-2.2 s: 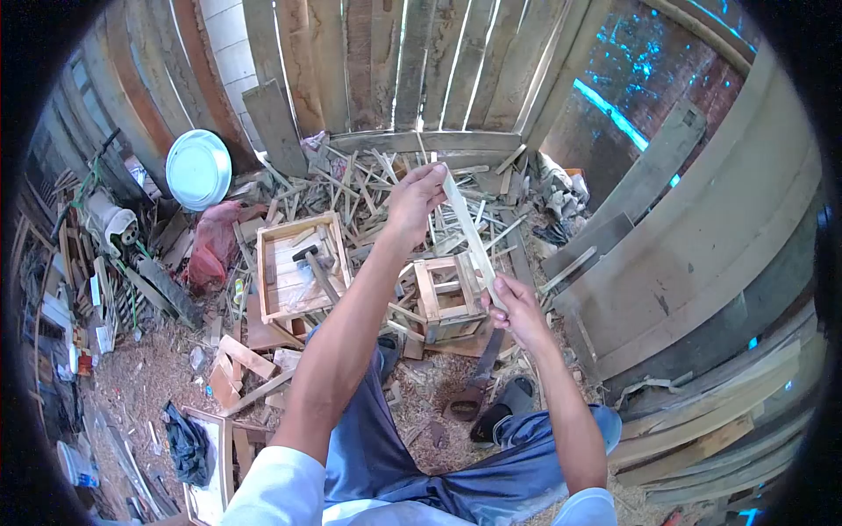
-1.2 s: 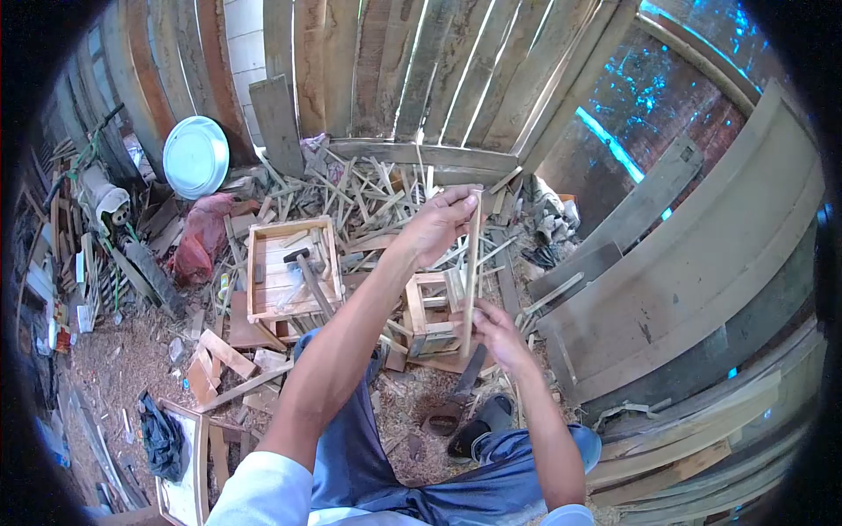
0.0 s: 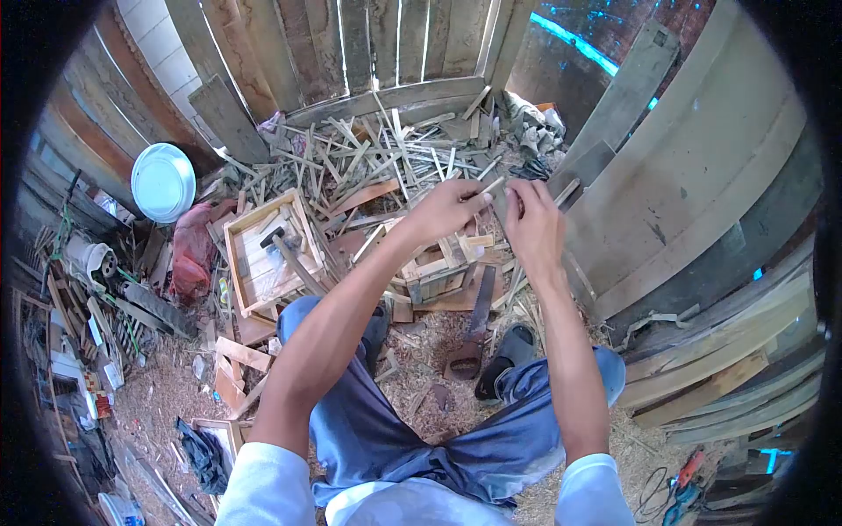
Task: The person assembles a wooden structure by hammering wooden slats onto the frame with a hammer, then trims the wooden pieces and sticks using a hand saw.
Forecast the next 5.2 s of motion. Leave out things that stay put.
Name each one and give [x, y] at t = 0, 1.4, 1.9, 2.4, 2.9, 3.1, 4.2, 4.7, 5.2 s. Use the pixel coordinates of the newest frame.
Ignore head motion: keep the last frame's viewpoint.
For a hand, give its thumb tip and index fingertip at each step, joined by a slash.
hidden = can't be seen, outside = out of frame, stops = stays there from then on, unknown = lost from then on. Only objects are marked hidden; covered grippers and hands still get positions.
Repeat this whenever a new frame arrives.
thin pale wooden slat: [428, 221] [376, 256] [420, 274] [356, 251] [299, 272] [305, 286] [259, 291] [285, 291] [274, 294]
hand saw: [479, 320] [479, 320] [478, 319] [476, 320] [481, 292] [510, 262] [376, 228] [368, 249] [309, 273]
hammer with wooden handle: [297, 266] [297, 266] [297, 266] [297, 266] [286, 259] [286, 256] [253, 264] stops
left hand: [493, 199]/[492, 203] [437, 225]/[431, 211] [441, 276]/[433, 259] [369, 253]/[359, 246] [311, 261]/[291, 260] [325, 277]/[316, 282] [289, 262]/[286, 255] [310, 265]/[303, 258] [303, 257]/[299, 256]
right hand: [515, 188]/[515, 186] [494, 272]/[495, 264] [474, 343]/[478, 339] [466, 339]/[475, 342] [462, 297]/[460, 303] [503, 275]/[503, 278] [414, 244]/[420, 244] [416, 286]/[425, 281] [365, 301]/[372, 286]

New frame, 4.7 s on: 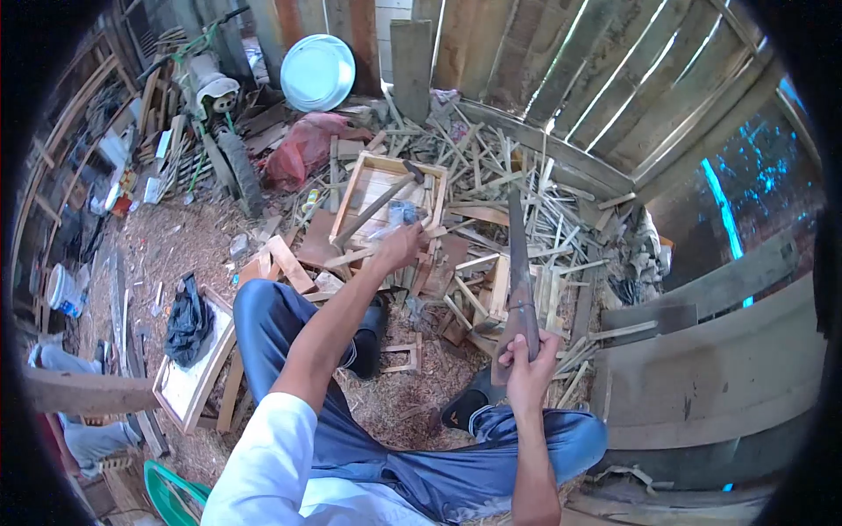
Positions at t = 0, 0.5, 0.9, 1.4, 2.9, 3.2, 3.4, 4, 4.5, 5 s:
hand saw: [520, 283] [446, 262] [449, 270] [442, 277] [443, 286] [442, 277] [441, 267] [439, 250] [442, 277] [440, 279]
left hand: [421, 244]/[418, 233] [424, 234]/[418, 230] [424, 229]/[416, 229] stops
right hand: [523, 335]/[529, 334] [469, 316]/[481, 307] [470, 304]/[477, 314] [446, 320]/[453, 338] [446, 333]/[451, 340] [444, 318]/[448, 326] [443, 308]/[447, 320] [441, 290]/[446, 304] [448, 318]/[450, 327] [444, 324]/[447, 340]

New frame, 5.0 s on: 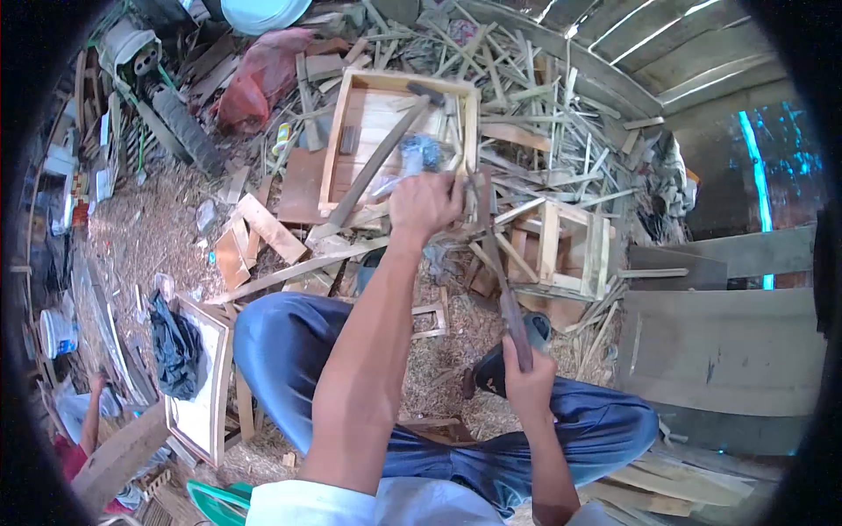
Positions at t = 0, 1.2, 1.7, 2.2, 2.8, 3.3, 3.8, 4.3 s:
hand saw: [496, 263] [493, 237] [496, 263] [494, 255] [500, 243] [480, 208] [484, 223] [476, 188]
right hand: [507, 328]/[506, 340] [499, 294]/[499, 298] [497, 307]/[499, 316] [502, 320]/[501, 334] [516, 325]/[515, 341] [493, 268]/[492, 278] [503, 296]/[501, 318] [496, 254]/[489, 271]

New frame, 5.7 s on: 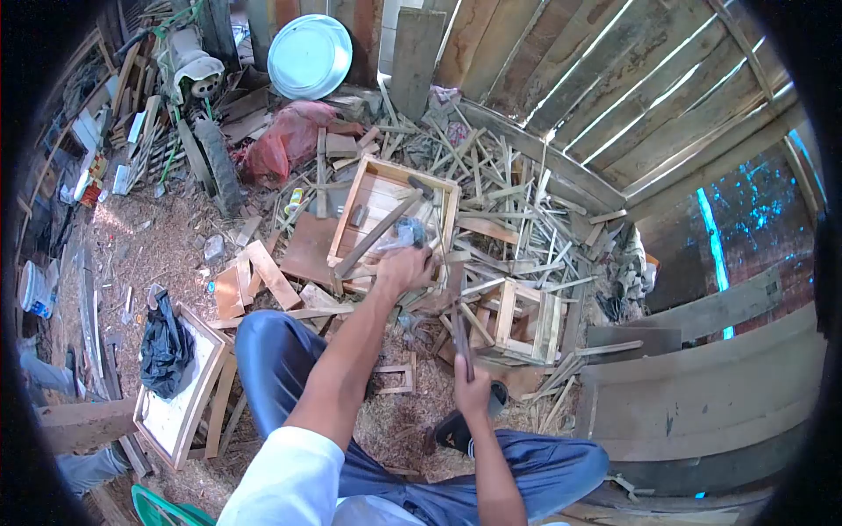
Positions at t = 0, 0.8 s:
hand saw: [454, 309] [440, 243]
right hand: [460, 353]/[460, 370] [456, 300]/[458, 327]

